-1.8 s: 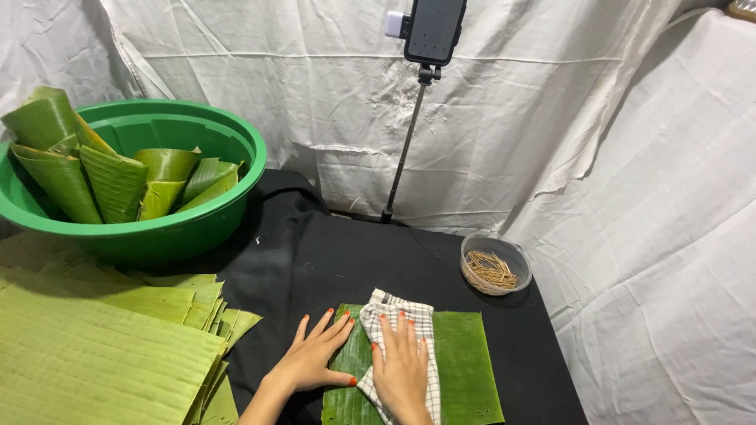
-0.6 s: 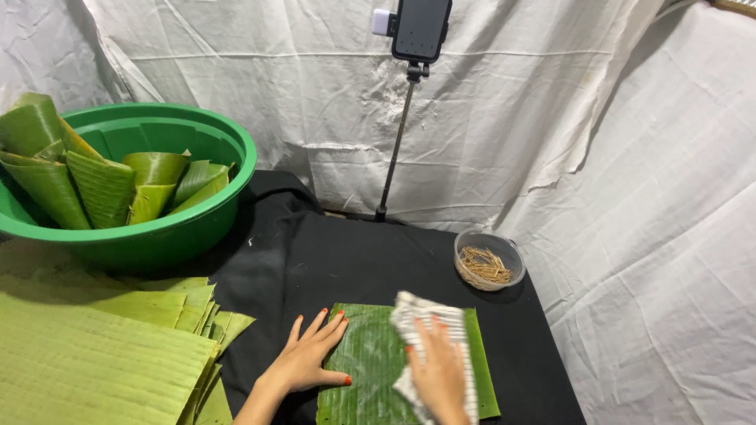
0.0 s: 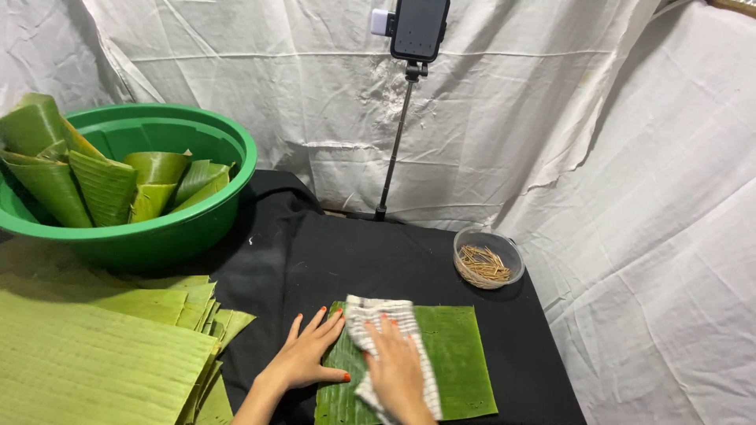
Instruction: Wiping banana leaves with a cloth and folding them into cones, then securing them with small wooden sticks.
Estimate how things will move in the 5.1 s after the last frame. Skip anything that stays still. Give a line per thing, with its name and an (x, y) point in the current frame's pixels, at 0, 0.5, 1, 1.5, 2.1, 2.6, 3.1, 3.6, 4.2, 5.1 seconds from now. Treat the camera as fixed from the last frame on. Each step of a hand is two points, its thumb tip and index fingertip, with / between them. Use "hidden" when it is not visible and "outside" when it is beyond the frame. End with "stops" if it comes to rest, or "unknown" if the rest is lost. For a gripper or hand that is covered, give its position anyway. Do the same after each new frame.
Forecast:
white checkered cloth: (391, 352) (552, 370) (545, 364) stops
green banana leaf piece: (408, 364) (408, 364) (406, 361) (400, 359) (449, 307) (419, 347) (416, 352) (415, 347) (417, 333) (391, 336)
left hand: (348, 379)/(345, 319) (350, 356)/(341, 304) (340, 347)/(329, 307) (339, 334)/(335, 320) (333, 311)/(339, 304) (327, 380)/(353, 370) (352, 395)/(368, 379) (363, 396)/(377, 385) (373, 317)/(349, 340) (383, 339)/(390, 337)
right hand: (371, 352)/(373, 319) (551, 356)/(544, 323) (464, 346)/(493, 326) (465, 350)/(474, 349) (533, 324)/(537, 314) (501, 359)/(495, 339) (493, 363)/(492, 346) (492, 359)/(489, 345) (480, 374)/(470, 346) (416, 385)/(414, 318)

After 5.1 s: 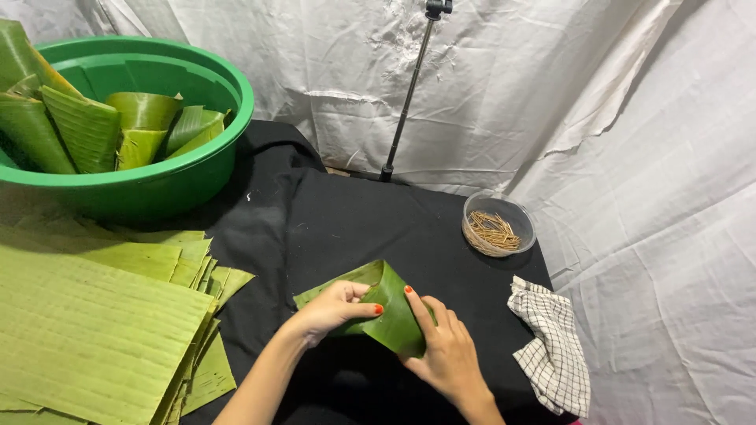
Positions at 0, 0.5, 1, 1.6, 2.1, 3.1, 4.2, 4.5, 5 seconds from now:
green banana leaf piece: (387, 309) (412, 299) (395, 310) (390, 304) (401, 298) (386, 304) (383, 303) (411, 302) (410, 304)
left hand: (378, 310)/(385, 308) (347, 315)/(356, 259) (384, 309)/(386, 302) (384, 309)/(384, 303) (394, 325)/(386, 332) (395, 326)/(395, 320) (391, 329)/(389, 322) (383, 332)/(389, 328) (398, 328)/(392, 330)
right hand: (409, 355)/(411, 289) (433, 347)/(435, 303) (402, 358)/(426, 295) (412, 344)/(423, 300) (399, 352)/(423, 297) (382, 358)/(428, 288) (404, 350)/(409, 301) (414, 352)/(429, 307) (416, 352)/(437, 311)

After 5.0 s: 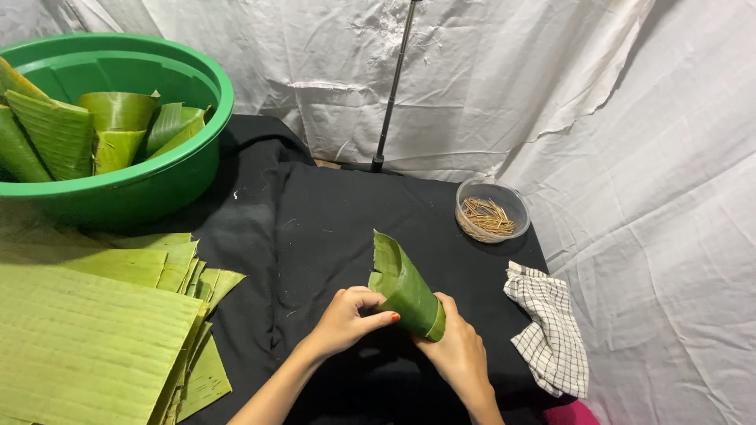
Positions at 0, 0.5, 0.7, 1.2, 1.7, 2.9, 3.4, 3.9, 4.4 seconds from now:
green banana leaf piece: (408, 293) (404, 292) (400, 293) (393, 295) (388, 296) (384, 302) (453, 248) (457, 237) (462, 235)
left hand: (395, 317)/(389, 320) (395, 313)/(384, 326) (395, 313)/(386, 326) (386, 314)/(394, 317) (393, 319)/(395, 325) (385, 322)/(386, 305) (456, 267)/(455, 254) (463, 254)/(459, 243) (468, 251)/(465, 240)
right hand: (415, 340)/(435, 298) (420, 334)/(436, 293) (417, 331)/(433, 293) (414, 339)/(424, 296) (417, 327)/(421, 288) (417, 345)/(413, 311) (523, 273)/(514, 268) (501, 221)/(503, 226) (505, 223)/(501, 224)

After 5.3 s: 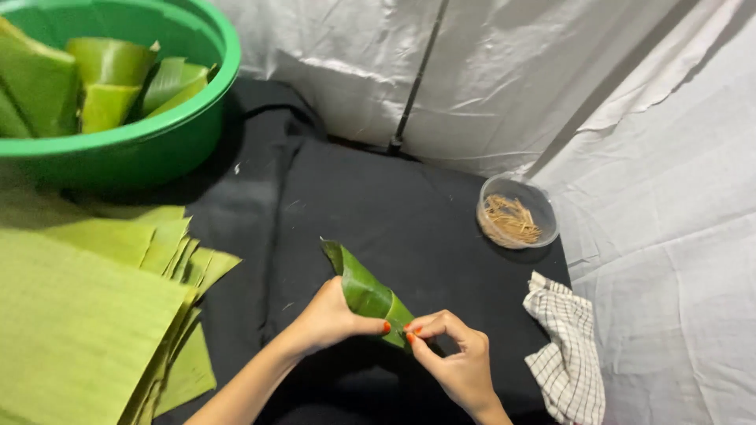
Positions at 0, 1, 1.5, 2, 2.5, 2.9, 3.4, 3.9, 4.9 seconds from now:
green banana leaf piece: (371, 302) (353, 303) (357, 302) (355, 307) (355, 305) (355, 304) (355, 306) (356, 303) (376, 289)
small wooden stick: (404, 332) (374, 336) (386, 324) (386, 324) (384, 326) (381, 330) (379, 336) (374, 337) hidden
left hand: (381, 328)/(382, 313) (364, 338)/(364, 321) (365, 338)/(365, 333) (369, 344)/(367, 333) (369, 341)/(367, 332) (368, 338)/(369, 326) (370, 338)/(367, 323) (369, 335)/(369, 315) (362, 309)/(360, 310)
right hand: (411, 341)/(418, 344) (385, 344)/(383, 341) (393, 330)/(388, 332) (393, 325)/(388, 329) (391, 325)/(386, 330) (388, 327)/(384, 333) (389, 330)/(386, 331) (397, 330)/(396, 305) (434, 341)/(435, 315)

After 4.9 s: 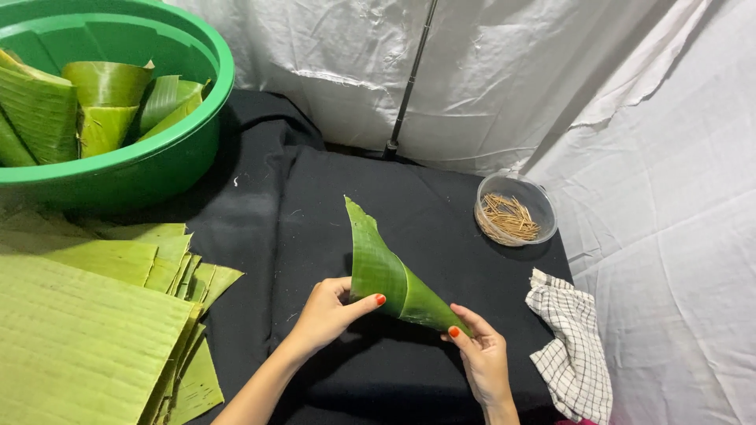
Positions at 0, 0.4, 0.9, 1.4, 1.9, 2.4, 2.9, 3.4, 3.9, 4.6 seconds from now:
green banana leaf piece: (392, 283) (385, 288) (396, 293) (407, 292) (404, 293) (405, 292) (410, 290) (399, 315) (396, 298) (402, 289)
small wooden stick: hidden hidden hidden (436, 282) (435, 282) (447, 296) (440, 317) (432, 337) (439, 319) hidden
left hand: (379, 301)/(378, 303) (368, 289)/(371, 282) (368, 287)/(370, 281) (368, 291)/(376, 272) (369, 306)/(378, 296) (343, 281)/(359, 275) (369, 300)/(372, 253) (373, 298)/(376, 260) (366, 288)/(372, 280) (379, 320)/(347, 228)
right hand: (451, 333)/(451, 307) (453, 334)/(455, 315) (455, 332)/(454, 315) (464, 330)/(471, 325) (473, 320)/(471, 300) (478, 321)/(478, 312) (483, 323)/(486, 320) (467, 330)/(468, 318) (455, 329)/(459, 313) (452, 333)/(450, 312)

